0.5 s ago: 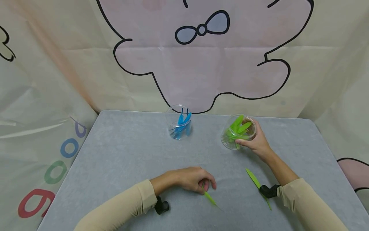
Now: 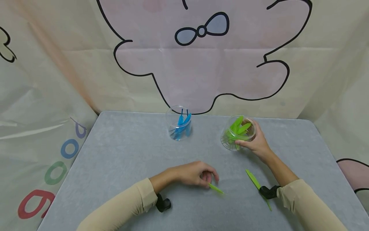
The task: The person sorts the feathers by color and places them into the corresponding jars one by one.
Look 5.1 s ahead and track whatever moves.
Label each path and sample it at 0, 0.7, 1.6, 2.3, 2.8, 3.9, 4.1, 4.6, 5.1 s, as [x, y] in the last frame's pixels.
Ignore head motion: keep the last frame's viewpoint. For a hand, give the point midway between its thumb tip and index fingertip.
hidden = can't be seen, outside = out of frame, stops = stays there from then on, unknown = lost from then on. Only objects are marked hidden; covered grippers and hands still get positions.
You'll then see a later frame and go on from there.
green feather: [216, 189] [231, 151] [248, 122] [250, 119] [253, 122] hidden hidden hidden hidden
left hand: [217, 186] [229, 155] [248, 128] [253, 123] [253, 126] [253, 142] [252, 158] [255, 175] [258, 181]

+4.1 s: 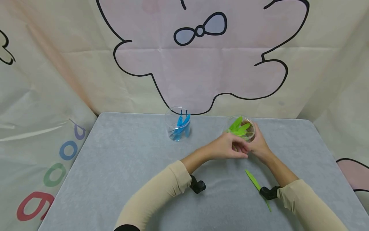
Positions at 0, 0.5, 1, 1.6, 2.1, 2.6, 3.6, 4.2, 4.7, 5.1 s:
long-quilled green feather: [257, 184] [257, 184] [257, 184] [257, 184] [257, 183] [258, 184] [250, 177] [249, 163] [254, 134] [253, 118]
left hand: [251, 156] [254, 172] [258, 178] [260, 179] [260, 179] [260, 177] [249, 167] [241, 157] [246, 135] [250, 123]

